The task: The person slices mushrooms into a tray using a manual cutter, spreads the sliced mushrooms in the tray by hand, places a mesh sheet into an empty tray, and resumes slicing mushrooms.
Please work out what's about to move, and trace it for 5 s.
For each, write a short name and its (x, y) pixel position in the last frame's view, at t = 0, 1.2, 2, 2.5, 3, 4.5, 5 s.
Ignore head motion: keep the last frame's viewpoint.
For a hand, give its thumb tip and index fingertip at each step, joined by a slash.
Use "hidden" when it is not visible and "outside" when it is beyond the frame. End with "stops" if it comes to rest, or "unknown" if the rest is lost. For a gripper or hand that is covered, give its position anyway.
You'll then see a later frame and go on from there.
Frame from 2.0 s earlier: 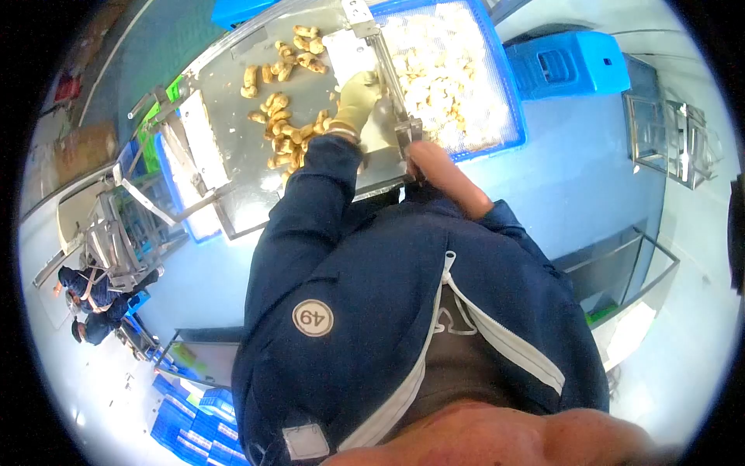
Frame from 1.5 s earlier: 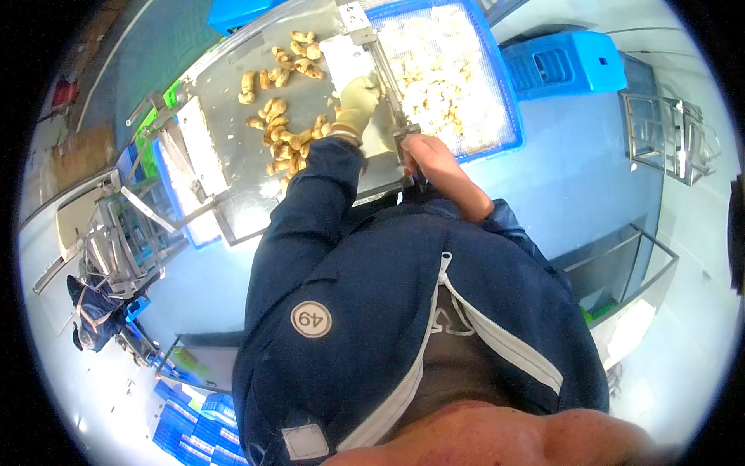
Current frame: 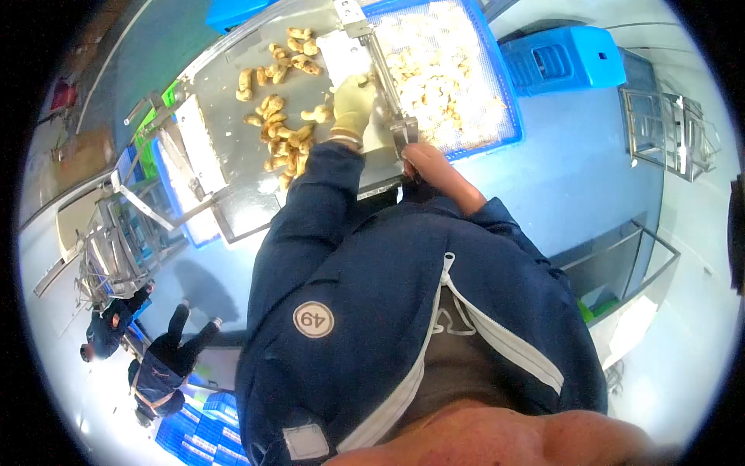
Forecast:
pale tan mushroom: (318, 114) (318, 114) (318, 114) (337, 85) (370, 85) (376, 82) (370, 84)
left hand: (370, 83)/(365, 78) (376, 88)/(376, 81) (368, 88)/(367, 80) (348, 88)/(341, 78) (370, 89)/(364, 78) (377, 88)/(376, 73) (378, 95)/(371, 77)

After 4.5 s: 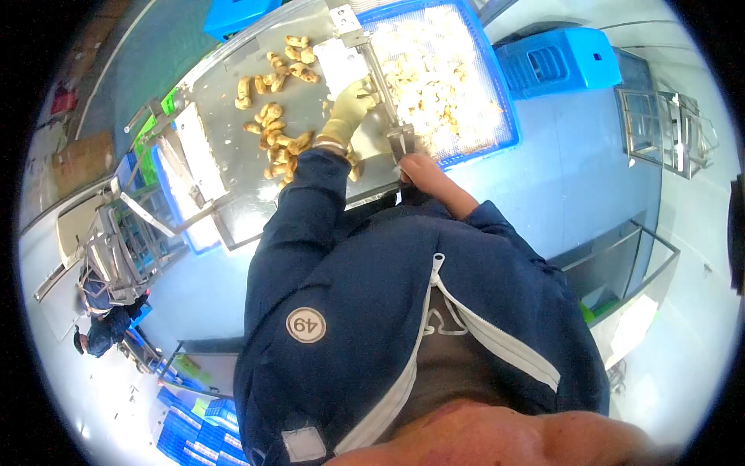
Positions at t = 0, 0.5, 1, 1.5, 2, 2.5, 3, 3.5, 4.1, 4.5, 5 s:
thick tan mushroom: hidden hidden hidden hidden (320, 93) (366, 88) (368, 89) (369, 90) (371, 86) stops
left hand: (373, 95)/(372, 80) (374, 102)/(367, 84) (376, 96)/(373, 85) (339, 139)/(332, 128) (324, 100)/(319, 89) (360, 94)/(353, 81) (365, 90)/(361, 79) (362, 89)/(359, 80) (368, 85)/(361, 69) stops
right hand: (400, 170)/(405, 172) (399, 169)/(404, 170) (400, 172)/(399, 169) (399, 173)/(404, 175) (399, 168)/(405, 174) (401, 165)/(405, 176) (398, 146)/(404, 164) (400, 162)/(406, 172) (399, 139)/(402, 161) (400, 139)/(399, 157) (399, 146)/(400, 160)

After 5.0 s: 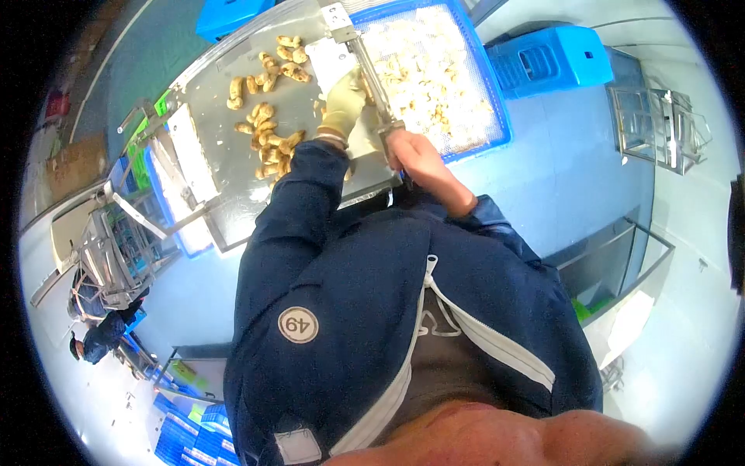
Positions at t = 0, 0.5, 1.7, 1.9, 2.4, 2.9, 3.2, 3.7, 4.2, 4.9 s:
tan mushroom: (293, 139) (293, 139) (293, 139) (301, 126) (323, 94) (360, 88) (362, 86) (363, 88) (366, 92) hidden
left hand: (360, 89)/(356, 71) (361, 92)/(359, 73) (373, 86)/(373, 79) (333, 100)/(326, 90) (328, 92)/(318, 93) (360, 97)/(356, 91) (363, 97)/(358, 89) (366, 95)/(364, 84) (365, 97)/(364, 89) (365, 96)/(364, 92)
right hand: (391, 142)/(392, 156) (391, 144)/(392, 158) (393, 166)/(396, 167) (394, 157)/(397, 169) (392, 168)/(394, 166) (396, 150)/(396, 160) (391, 163)/(397, 166) (393, 147)/(394, 161) (395, 160)/(395, 170) (396, 157)/(400, 169)

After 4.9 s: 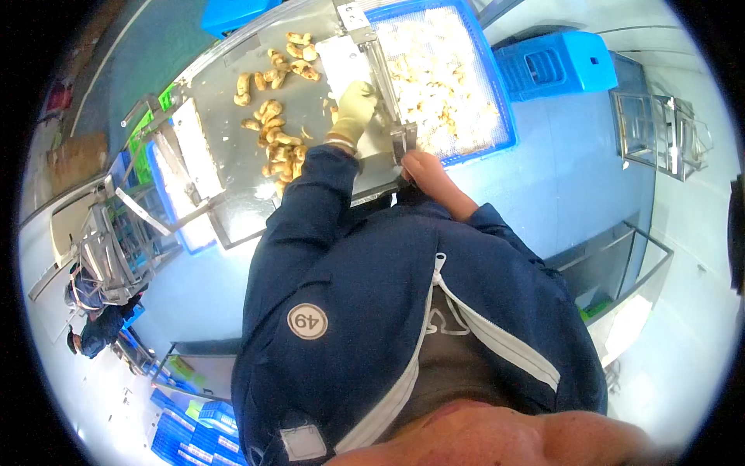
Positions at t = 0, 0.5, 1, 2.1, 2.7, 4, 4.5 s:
small tan mushroom: (332, 111) (330, 110) (329, 109) (371, 91) (373, 88) hidden hidden
brown-tipped mushroom: (305, 70) (305, 70) (305, 70) (305, 70) (305, 70) (314, 88) (368, 82)
left hand: (375, 96)/(374, 92) (350, 88)/(351, 82) (343, 117)/(330, 117) (367, 89)/(367, 89) (376, 89)/(373, 90) (324, 93)/(322, 95) (373, 90)/(365, 77)

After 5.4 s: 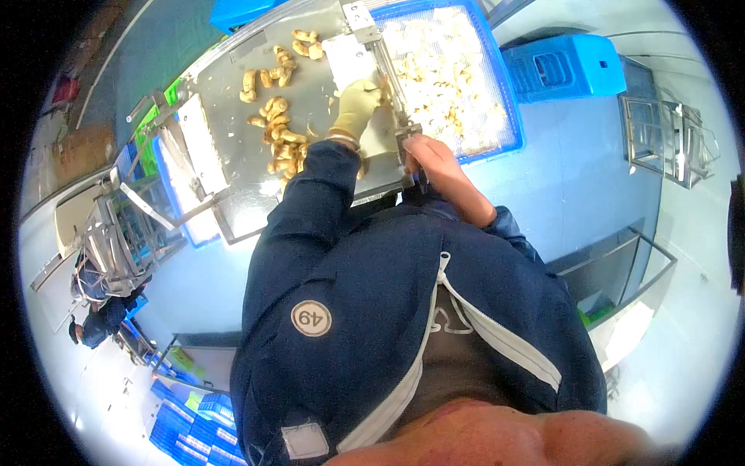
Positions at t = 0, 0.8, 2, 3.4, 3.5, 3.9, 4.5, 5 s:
curved tan mushroom: (275, 107) (275, 107) (269, 108) (380, 90) (380, 90) (381, 92) hidden hidden
left hand: (378, 93)/(378, 93) (379, 93)/(378, 90) (283, 104)/(277, 106) (384, 97)/(380, 84) (380, 98)/(379, 86) (384, 98)/(381, 84) (381, 97)/(381, 90) (381, 92)/(375, 82)
right hand: (410, 144)/(410, 162) (410, 154)/(410, 166) (409, 170)/(414, 174) (408, 158)/(409, 164) stops

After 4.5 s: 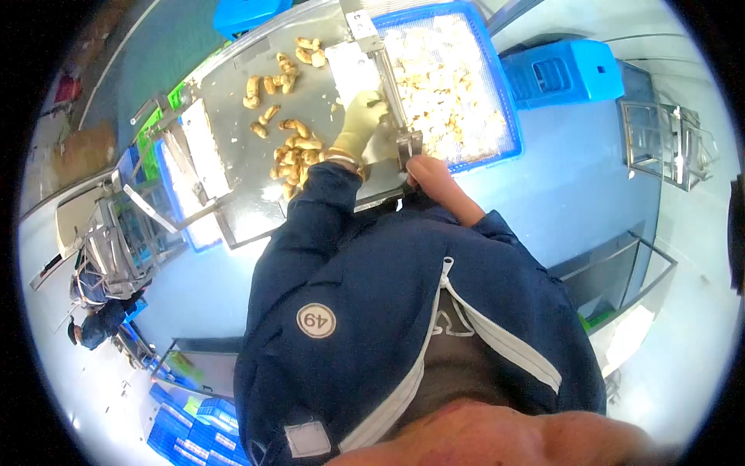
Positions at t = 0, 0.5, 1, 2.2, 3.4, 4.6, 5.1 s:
orange-tan mushroom: (294, 127) (294, 127) (294, 127) (379, 93) (379, 93) (380, 89) (374, 88)
left hand: (382, 104)/(383, 98) (382, 99)/(377, 89) (385, 101)/(378, 96) (385, 100)/(378, 88) (377, 102)/(378, 82) (380, 100)/(374, 81) (385, 90)/(381, 83)

